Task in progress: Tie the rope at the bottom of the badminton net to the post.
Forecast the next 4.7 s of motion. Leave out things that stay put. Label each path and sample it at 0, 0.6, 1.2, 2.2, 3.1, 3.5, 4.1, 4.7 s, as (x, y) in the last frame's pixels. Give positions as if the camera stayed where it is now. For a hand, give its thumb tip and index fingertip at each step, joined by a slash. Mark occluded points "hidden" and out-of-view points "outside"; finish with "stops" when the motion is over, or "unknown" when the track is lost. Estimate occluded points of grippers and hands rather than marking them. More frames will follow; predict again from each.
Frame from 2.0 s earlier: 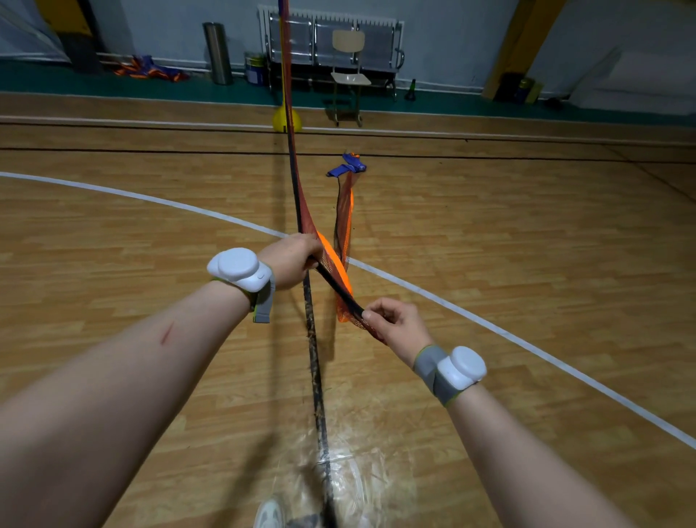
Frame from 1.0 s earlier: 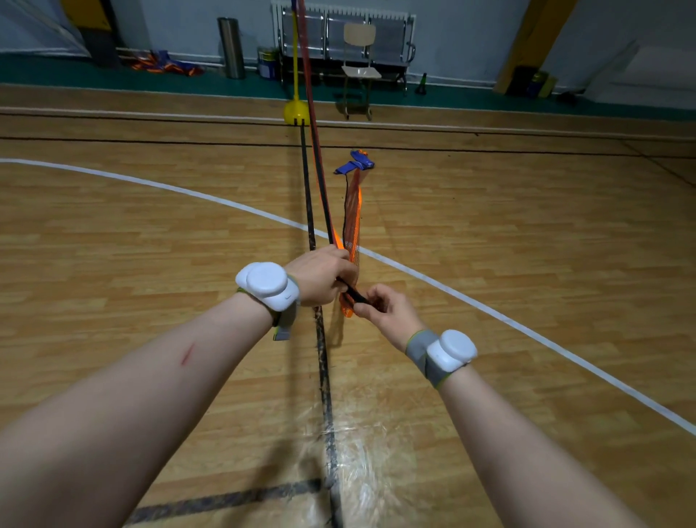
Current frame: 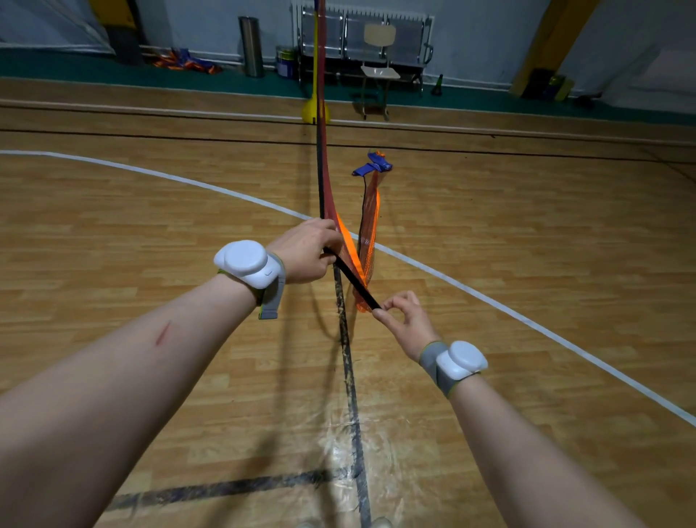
orange badminton net with black edge and blue sleeves: (346, 248) (359, 265) (393, 277) (400, 301) (437, 312) (388, 360) (364, 394) (330, 436)
left hand: (337, 255)/(338, 253) (333, 261)/(339, 261) (389, 305)/(394, 302) (370, 313)/(378, 316) (453, 375)/(445, 364) (381, 380)/(378, 368) (380, 481)/(393, 464) (318, 479)/(320, 470)
right hand: (374, 312)/(380, 316) (384, 312)/(377, 311) (403, 333)/(406, 332) (427, 360)/(417, 349) (451, 411)/(462, 416) (428, 438)/(425, 438) (392, 499)/(389, 507) outside/(364, 511)

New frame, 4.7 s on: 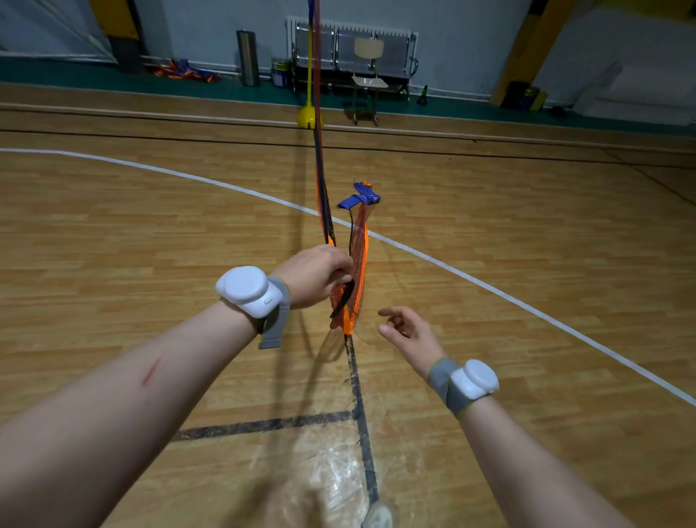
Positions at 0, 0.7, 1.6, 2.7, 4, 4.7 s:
orange badminton net with black edge and blue sleeves: (355, 253) (351, 263) (404, 274) (419, 306) (496, 373) (434, 421)
left hand: (349, 274)/(348, 277) (342, 269)/(343, 274) (423, 327)/(437, 323) (410, 314)/(411, 314) (531, 436)/(514, 424) (437, 460)/(432, 443)
right hand: (373, 324)/(374, 315) (364, 323)/(367, 322) (446, 346)/(436, 337) (462, 378)/(477, 380) (500, 454)/(514, 455) (417, 470)/(416, 430)

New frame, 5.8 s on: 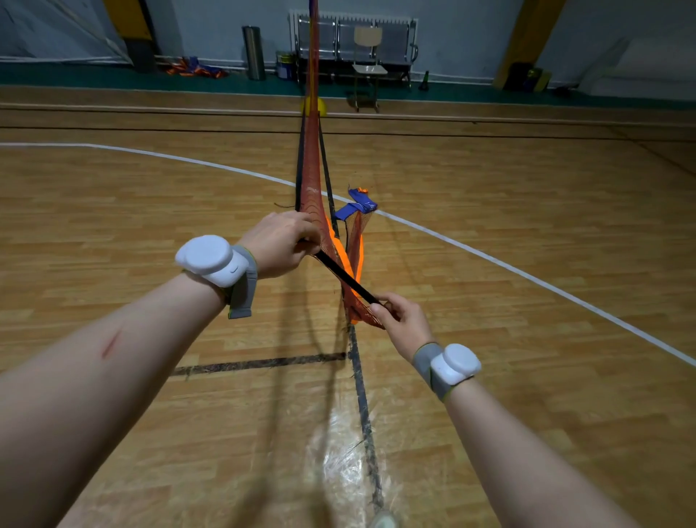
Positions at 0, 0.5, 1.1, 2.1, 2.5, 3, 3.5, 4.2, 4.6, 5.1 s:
orange badminton net with black edge and blue sleeves: (332, 244) (346, 262) (316, 252) (371, 315) (408, 329) (418, 424) (366, 421) (340, 482) (291, 476) (224, 462)
left hand: (316, 246)/(316, 247) (351, 306)/(374, 304) (354, 307)/(356, 307) (339, 305)/(357, 310) (416, 379)/(423, 375) (433, 413)/(429, 410) (340, 417)/(340, 421) outside outside outside
right hand: (374, 305)/(367, 301) (375, 338)/(368, 326) (366, 342)/(370, 350) (410, 364)/(402, 359) (433, 398)/(427, 393) (433, 451)/(441, 453) (426, 506)/(418, 504) outside outside outside

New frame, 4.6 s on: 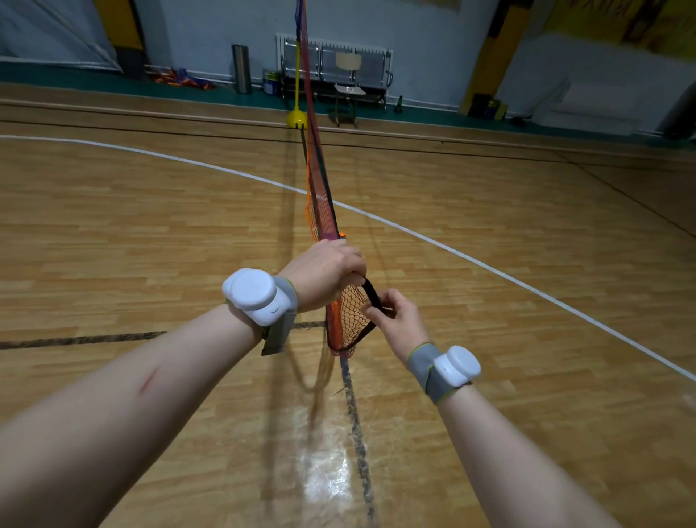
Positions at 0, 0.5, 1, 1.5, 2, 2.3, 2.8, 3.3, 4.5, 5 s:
orange badminton net with black edge and blue sleeves: (328, 231) (299, 220) (296, 268) (337, 272) (348, 302) (355, 369) (337, 369) (310, 367) (245, 495) (301, 471)
left hand: (361, 272)/(357, 276) (325, 259)/(328, 262) (282, 265)/(286, 270) (355, 329)/(369, 325) (377, 357)/(372, 353) (366, 357)/(365, 350) (324, 348)/(324, 344) (339, 443)/(356, 431) (242, 472)/(228, 465) outside
right hand: (362, 308)/(366, 305) (347, 322)/(349, 320) (344, 322)/(341, 322) (369, 340)/(362, 328) (383, 380)/(399, 375) (378, 412)/(396, 414) (387, 436)/(380, 421) (355, 490)/(348, 462) outside outside

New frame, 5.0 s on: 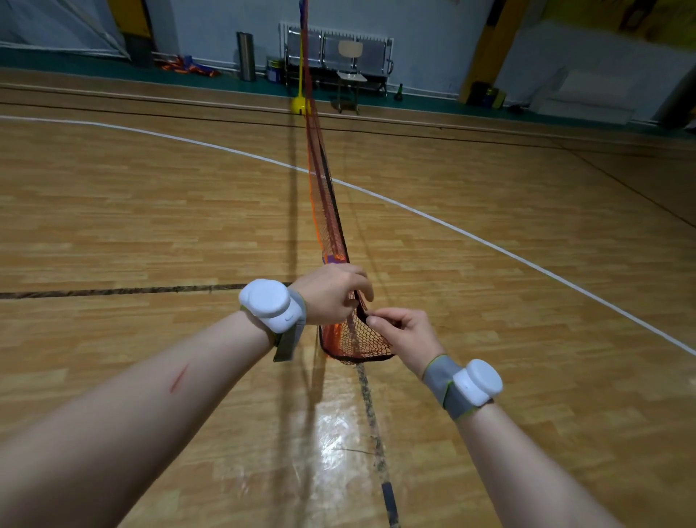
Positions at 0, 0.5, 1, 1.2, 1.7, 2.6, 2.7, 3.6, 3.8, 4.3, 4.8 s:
orange badminton net with black edge and blue sleeves: (335, 250) (356, 262) (356, 284) (365, 310) (400, 360) (302, 399) (307, 422) (368, 491) (367, 497) (392, 519) outside
left hand: (354, 300)/(369, 298) (379, 304)/(382, 309) (348, 298)/(353, 297) (349, 318)/(351, 316) (407, 411)/(417, 395) (299, 435)/(308, 425) (297, 442)/(308, 434) outside outside outside outside
right hand: (369, 319)/(362, 310) (393, 346)/(400, 343) (416, 366)/(418, 369) (416, 382)/(413, 386) (423, 408)/(427, 416) (357, 511)/(358, 510) outside outside outside outside outside

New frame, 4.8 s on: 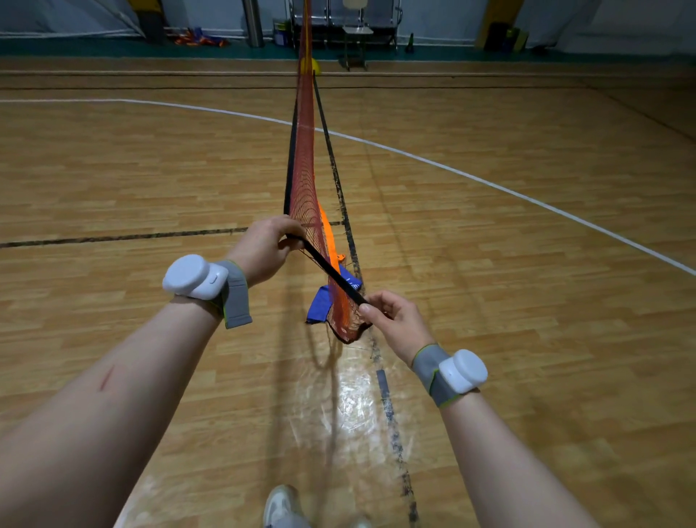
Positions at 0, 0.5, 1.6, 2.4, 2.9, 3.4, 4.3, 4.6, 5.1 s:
orange badminton net with black edge and blue sleeves: (315, 231) (345, 261) (262, 285) (284, 331) (311, 393) (337, 407) (384, 454) (346, 450) outside
left hand: (298, 241)/(305, 237) (342, 303)/(364, 306) (251, 288)/(256, 290) (318, 395)/(323, 388) (323, 375)/(321, 378) (321, 369)/(318, 380) outside/(427, 519) outside outside
right hand: (362, 306)/(358, 306) (367, 324)/(358, 310) (327, 381)/(324, 384) (330, 418)/(323, 411) (362, 432)/(365, 426) (408, 449)/(415, 468) outside outside outside

